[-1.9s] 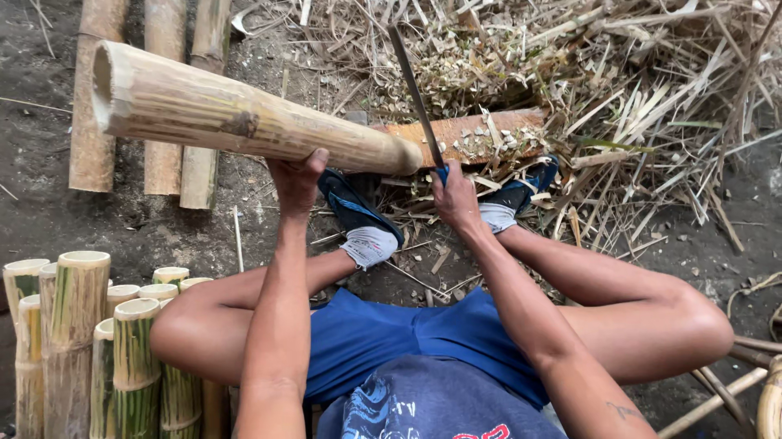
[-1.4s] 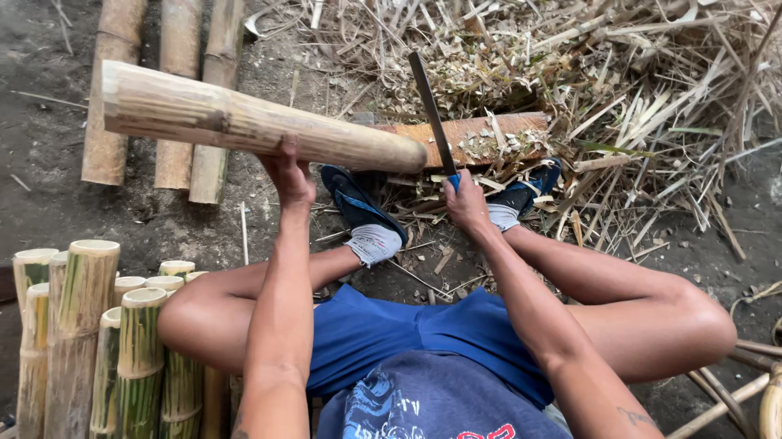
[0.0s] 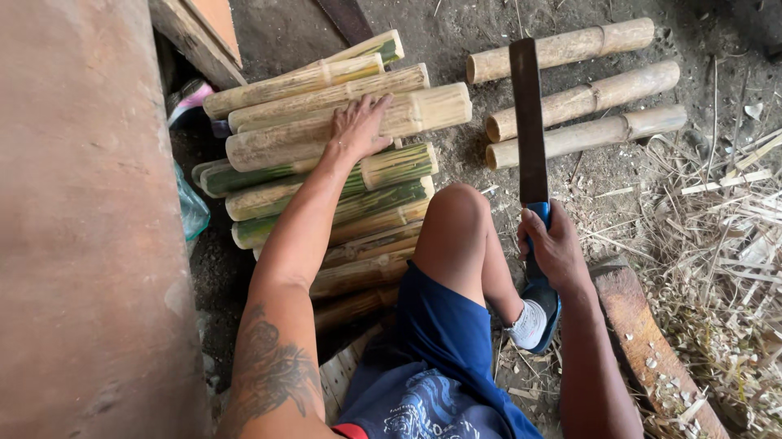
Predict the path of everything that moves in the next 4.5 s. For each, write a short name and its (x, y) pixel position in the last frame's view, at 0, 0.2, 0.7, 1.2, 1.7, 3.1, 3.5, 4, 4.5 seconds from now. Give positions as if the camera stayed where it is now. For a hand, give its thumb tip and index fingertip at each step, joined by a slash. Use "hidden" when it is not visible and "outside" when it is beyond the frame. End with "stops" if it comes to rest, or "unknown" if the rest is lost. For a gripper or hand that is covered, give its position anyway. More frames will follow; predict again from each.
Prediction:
machete with blue handle: (532, 146) (528, 153) (577, 180) (603, 229) (613, 232) (702, 332) outside (638, 339) outside
shaved pale bamboo tube: (348, 129) (336, 124) (384, 114) stops
tan bamboo tube with green streak: (586, 135) (586, 135) (586, 135) (593, 151) (607, 123) (767, 303) (762, 297) (761, 284) (751, 298)
left hand: (387, 147)/(387, 95) (397, 136)/(395, 88) (475, 139)/(477, 99) (498, 191)/(509, 153) (533, 169)/(543, 124) outside outside outside outside
right hand: (524, 210)/(528, 217) (523, 213)/(525, 221) (560, 232)/(562, 237) (580, 263)/(578, 271) (585, 265)/(582, 273) (658, 359)/(671, 365) (696, 376)/(695, 375) (589, 363)/(596, 371) (745, 421)/(756, 424)

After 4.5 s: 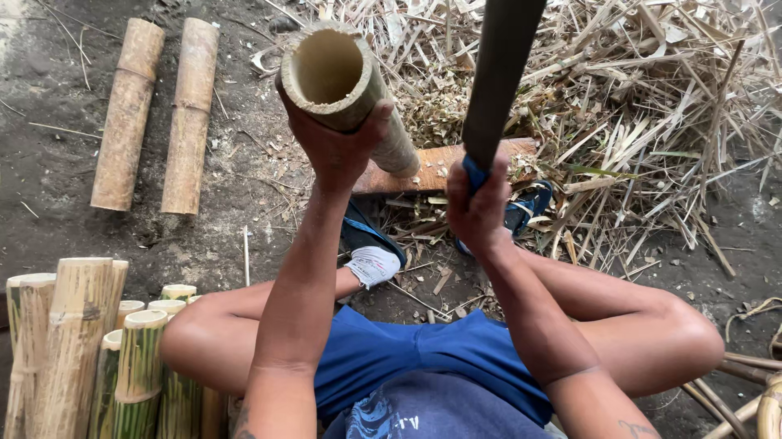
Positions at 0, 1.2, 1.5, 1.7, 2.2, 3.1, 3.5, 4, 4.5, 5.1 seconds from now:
machete with blue handle: (499, 79) (503, 81) (398, 71) (447, 81) (466, 75) (401, 111) (406, 109) (433, 91) (448, 169) (368, 147)
tan bamboo tube with green streak: (369, 116) (361, 107) (370, 107) (372, 108) (369, 117) (357, 115) (365, 114) (372, 121) (323, 116) (346, 131)
left hand: (387, 110)/(309, 56) (355, 101)/(274, 72) (379, 93)/(287, 58) (375, 98)/(282, 64) (376, 121)/(300, 70) (354, 130)/(286, 77) (363, 133)/(305, 84) (367, 140)/(310, 91) (270, 126)/(192, 102) (315, 129)/(213, 108)
right hand: (464, 174)/(472, 165) (451, 171)/(460, 163) (427, 163)/(434, 153) (435, 168)/(447, 153) (457, 160)/(465, 150) (422, 177)/(433, 165) (432, 170)/(439, 167) (445, 170)/(462, 157) (453, 226)/(462, 215) (398, 201)/(401, 190)

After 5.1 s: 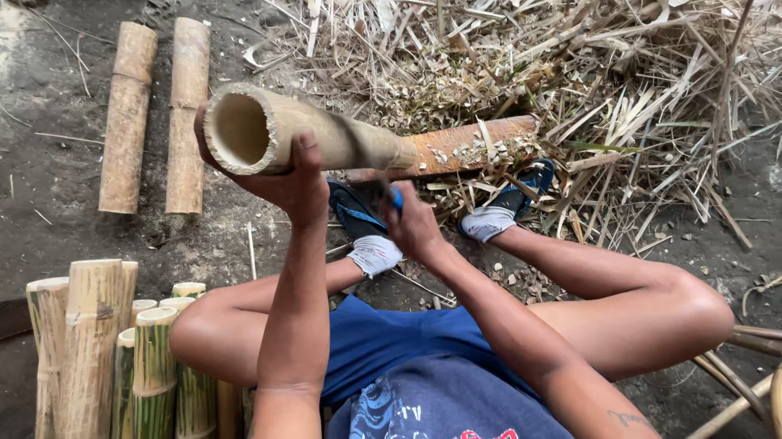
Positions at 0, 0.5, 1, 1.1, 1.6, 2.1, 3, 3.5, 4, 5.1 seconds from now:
machete with blue handle: (360, 152) (359, 158) (360, 158) (417, 158) (423, 180) (414, 152) (420, 151) (422, 156) (394, 127) (391, 126)
tan bamboo tube with green streak: (318, 139) (316, 142) (319, 152) (317, 157) (311, 161) (309, 156) (317, 156) (317, 156) (312, 147) (311, 142)
left hand: (299, 139)/(204, 126) (295, 148)/(217, 107) (298, 173)/(227, 112) (293, 176)/(228, 115) (281, 161)/(217, 157) (287, 175)/(191, 124) (292, 166)/(243, 125) (288, 158)/(239, 145) (286, 165)/(190, 124) (280, 153)/(203, 122)
right hand: (393, 203)/(396, 191) (393, 210)/(399, 204) (402, 220)/(407, 204) (420, 201)/(427, 194) (414, 210)/(424, 208) (430, 213)/(437, 203) (419, 199)/(429, 190) (426, 205)/(433, 201) (419, 206)/(428, 195) (415, 211)/(422, 199)

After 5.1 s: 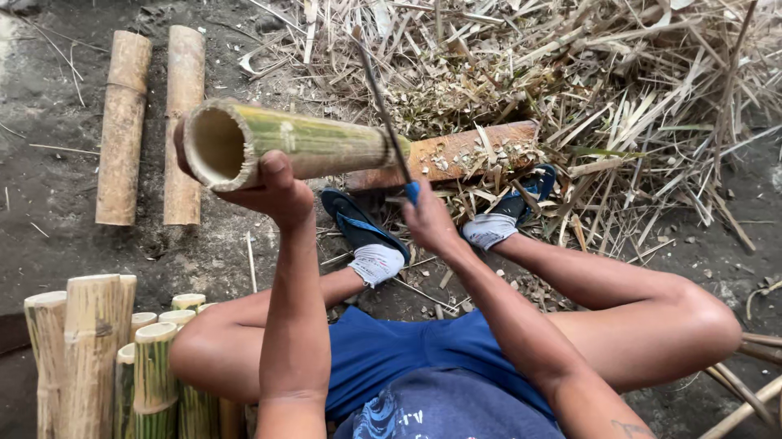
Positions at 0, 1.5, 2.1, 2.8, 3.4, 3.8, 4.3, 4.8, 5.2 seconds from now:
machete with blue handle: (386, 119) (368, 151) (408, 132) (379, 121) (394, 155) (343, 148) (423, 161) (397, 148) (315, 126)
tan bamboo tube with green streak: (303, 146) (314, 153) (319, 160) (325, 151) (314, 150) (317, 152) (299, 152) (292, 150) (305, 152)
left hand: (270, 160)/(187, 128) (275, 192)/(212, 115) (272, 207)/(228, 111) (299, 167)/(214, 111) (283, 165)/(204, 125) (285, 161)/(196, 141) (247, 171)/(169, 113) (246, 175)/(170, 121) (255, 189)/(196, 113)
right hand: (412, 207)/(419, 194) (412, 204)/(414, 186) (429, 204)/(432, 190) (414, 219)/(421, 205) (413, 199)/(419, 190) (390, 214)/(394, 196) (431, 213)/(441, 206) (408, 199)/(410, 175) (394, 211)/(397, 193)

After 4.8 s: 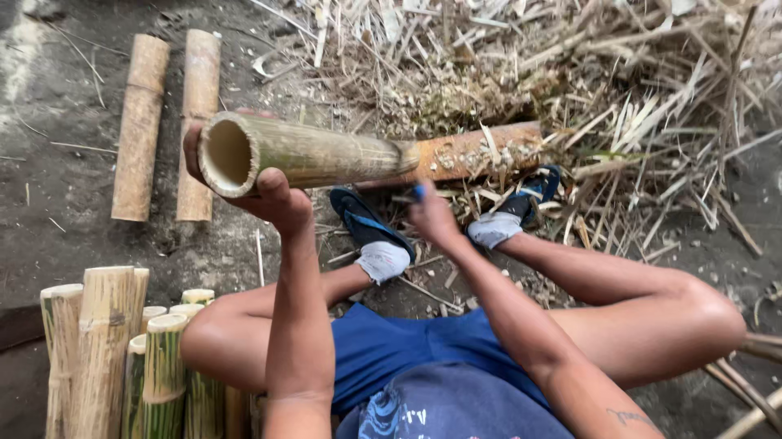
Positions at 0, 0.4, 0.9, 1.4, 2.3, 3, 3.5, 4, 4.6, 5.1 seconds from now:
machete with blue handle: (407, 159) (328, 137) (433, 162) (434, 162) (432, 165) (426, 168) (429, 161) (439, 174) (411, 114) (410, 117)
tan bamboo tube with green streak: (308, 157) (320, 159) (321, 156) (327, 162) (329, 162) (311, 152) (309, 144) (282, 122) (255, 123) (250, 127)
left hand: (266, 180)/(197, 129) (273, 193)/(220, 123) (282, 170)/(233, 126) (295, 183)/(263, 121) (296, 179)/(262, 128) (282, 152)/(231, 134) (305, 163)/(246, 136) (337, 154)/(287, 122) (323, 135)/(260, 134) (321, 144)/(256, 137)
right hand: (417, 208)/(419, 186) (403, 220)/(406, 202) (442, 215)/(452, 208) (438, 205)/(442, 198) (446, 211)/(452, 203) (426, 206)/(430, 199) (444, 218)/(452, 209) (453, 228)/(465, 222) (431, 192)/(439, 179) (434, 188)/(440, 180)

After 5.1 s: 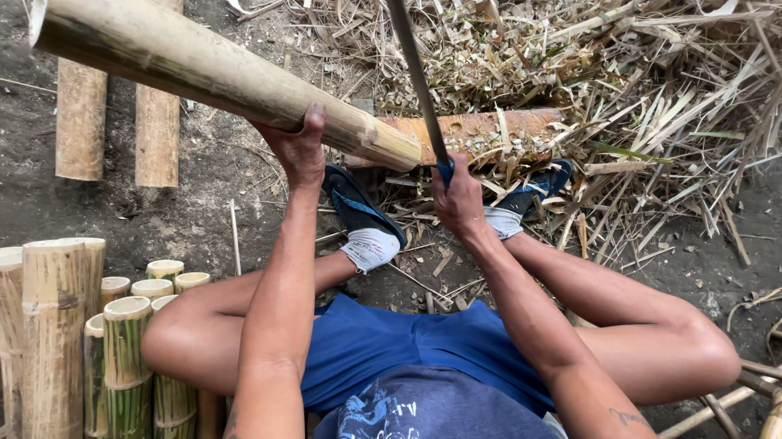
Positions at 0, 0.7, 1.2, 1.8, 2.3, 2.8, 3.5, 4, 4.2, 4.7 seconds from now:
machete with blue handle: (422, 88) (422, 93) (417, 85) (407, 91) (407, 107) (417, 127) (414, 104) (429, 87) (407, 115) (423, 115)
tan bamboo tube with green streak: (232, 83) (237, 90) (233, 88) (229, 91) (236, 93) (243, 94) (241, 95) (237, 89) (244, 77) (253, 86)
left hand: (318, 113)/(239, 93) (321, 122)/(243, 102) (347, 126)/(268, 109) (341, 131)/(282, 106) (343, 138)/(294, 105) (342, 143)/(292, 102) (341, 131)/(287, 108) (340, 132)/(300, 103) (354, 136)/(307, 98) (350, 139)/(310, 99)
right hand: (438, 172)/(445, 163) (436, 174)/(446, 167) (436, 175)/(444, 166) (432, 171)/(438, 165) (430, 174)/(439, 169) (437, 183)/(446, 181) (437, 177)/(443, 168) (440, 164)/(446, 158) (436, 174)/(443, 171) (438, 172)/(447, 170)

